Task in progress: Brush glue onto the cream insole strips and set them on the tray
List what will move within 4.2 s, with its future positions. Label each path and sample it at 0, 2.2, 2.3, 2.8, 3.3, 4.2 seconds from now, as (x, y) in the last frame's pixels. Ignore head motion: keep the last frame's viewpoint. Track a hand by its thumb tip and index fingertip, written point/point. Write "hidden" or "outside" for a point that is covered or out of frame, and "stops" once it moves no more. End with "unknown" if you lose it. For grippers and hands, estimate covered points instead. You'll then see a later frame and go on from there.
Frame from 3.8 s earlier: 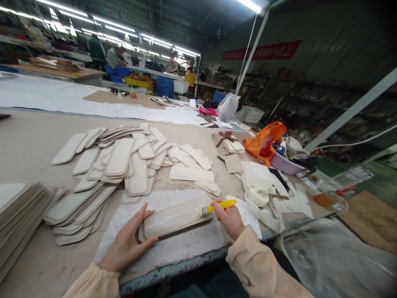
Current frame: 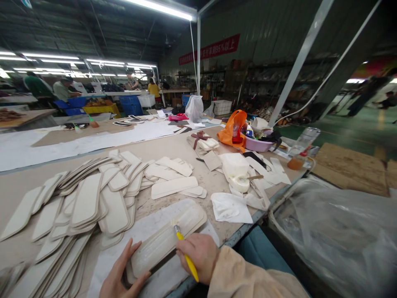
yellow-handled glue brush: (185, 252) (223, 180) (223, 180) (227, 176) (222, 190) (202, 212)
thin cream insole strip: (174, 187) hidden (176, 184) (183, 189) (186, 207) (168, 236)
right hand: (182, 251)/(180, 248) (219, 180)/(214, 180) (220, 180)/(215, 180) (220, 181)/(221, 177) (210, 192)/(217, 190) (196, 216)/(198, 213)

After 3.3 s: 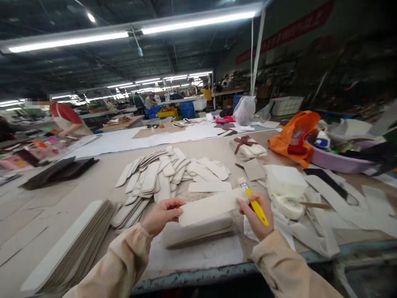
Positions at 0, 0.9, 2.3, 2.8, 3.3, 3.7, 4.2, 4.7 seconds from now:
yellow-handled glue brush: (254, 203) (228, 217) (224, 225) (233, 215) (239, 203) (245, 200) stops
larger beige insole strip: (198, 229) (198, 229) (198, 229) (198, 226) (200, 221) (216, 227) (227, 244) (229, 248)
thin cream insole strip: (213, 206) (193, 224) (194, 224) (198, 223) (200, 220) (216, 226) (228, 243) (229, 247)
left hand: (184, 210)/(185, 206) (173, 227)/(171, 223) (175, 226)/(173, 224) (172, 227)/(171, 223) (186, 226)/(186, 217) (206, 233)/(207, 237) (221, 244)/(223, 246) (222, 247)/(226, 248)
right hand: (239, 200)/(249, 201) (222, 219)/(224, 217) (217, 229)/(219, 224) (226, 216)/(227, 212) (223, 207)/(234, 202) (232, 201)/(241, 200) stops

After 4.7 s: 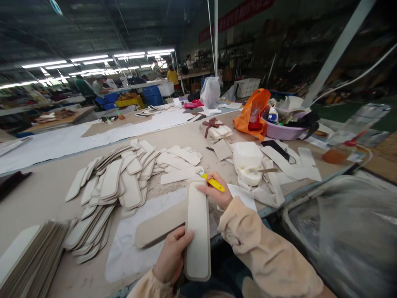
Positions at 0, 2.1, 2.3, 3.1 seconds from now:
larger beige insole strip: (198, 231) (192, 213) (188, 219) (182, 228)
thin cream insole strip: (198, 230) (193, 212) (189, 219) (184, 227)
right hand: (200, 187)/(209, 181) (210, 181)/(216, 182) (210, 182)/(216, 182) (206, 184)/(213, 185)

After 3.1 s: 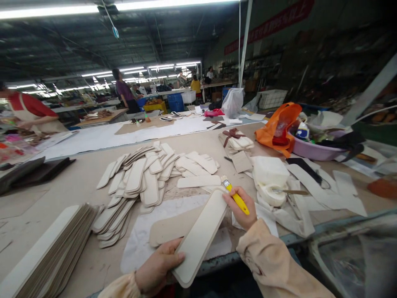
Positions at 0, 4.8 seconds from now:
yellow-handled glue brush: (236, 196) (321, 201)
larger beige insole strip: (201, 238) (173, 165)
thin cream insole strip: (201, 237) (173, 165)
left hand: (188, 257)/(199, 246) (163, 242)/(156, 217)
right hand: (225, 196)/(232, 199) (312, 191)/(307, 199)

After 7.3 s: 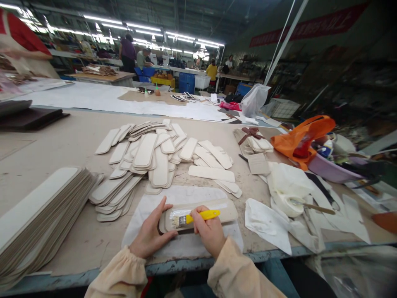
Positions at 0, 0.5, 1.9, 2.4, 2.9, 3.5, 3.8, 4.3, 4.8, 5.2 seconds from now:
yellow-handled glue brush: (195, 218) (242, 212) (246, 205) (233, 220) (226, 219) (213, 233) (231, 231) (222, 222) (223, 218) (229, 215)
right hand: (194, 211)/(193, 220) (237, 206)/(236, 213) (241, 200)/(240, 208) (227, 215)/(227, 219) (217, 215)/(215, 222) (213, 225)/(210, 226) (226, 224)/(225, 228) (220, 217)/(216, 224) (221, 212)/(219, 219) (225, 208)/(223, 215)

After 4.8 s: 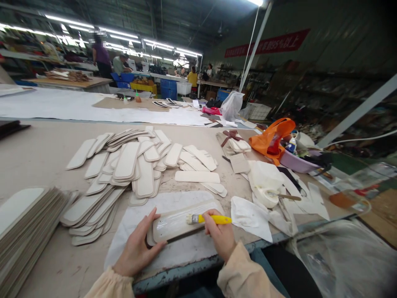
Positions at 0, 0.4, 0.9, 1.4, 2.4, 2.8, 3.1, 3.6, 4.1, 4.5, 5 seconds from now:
yellow-handled glue brush: (210, 219) (215, 215) (225, 208) (243, 193) (254, 198) (276, 203) (273, 203) (266, 204) (260, 201) (261, 196) (244, 204)
thin cream insole strip: (197, 176) (197, 176) (197, 176) (197, 176) (197, 176) (197, 176) (197, 176) (201, 175) (201, 175) (209, 180) (200, 217)
left hand: (161, 238)/(154, 210) (162, 237)/(156, 210) (161, 237)/(157, 211) (161, 237)/(159, 212) (159, 238)/(159, 212) (160, 226)/(159, 215) (186, 183)/(184, 181) (191, 177)/(188, 173) (193, 176)/(189, 171) (202, 177)/(195, 180) (187, 215)/(182, 216)
right hand: (207, 214)/(206, 221) (210, 209)/(209, 216) (221, 203)/(220, 209) (240, 192)/(236, 191) (247, 200)/(243, 196) (267, 200)/(264, 199) (263, 203)/(262, 203) (257, 203)/(258, 204) (252, 203)/(252, 203) (249, 199)/(253, 197) (232, 206)/(238, 204)

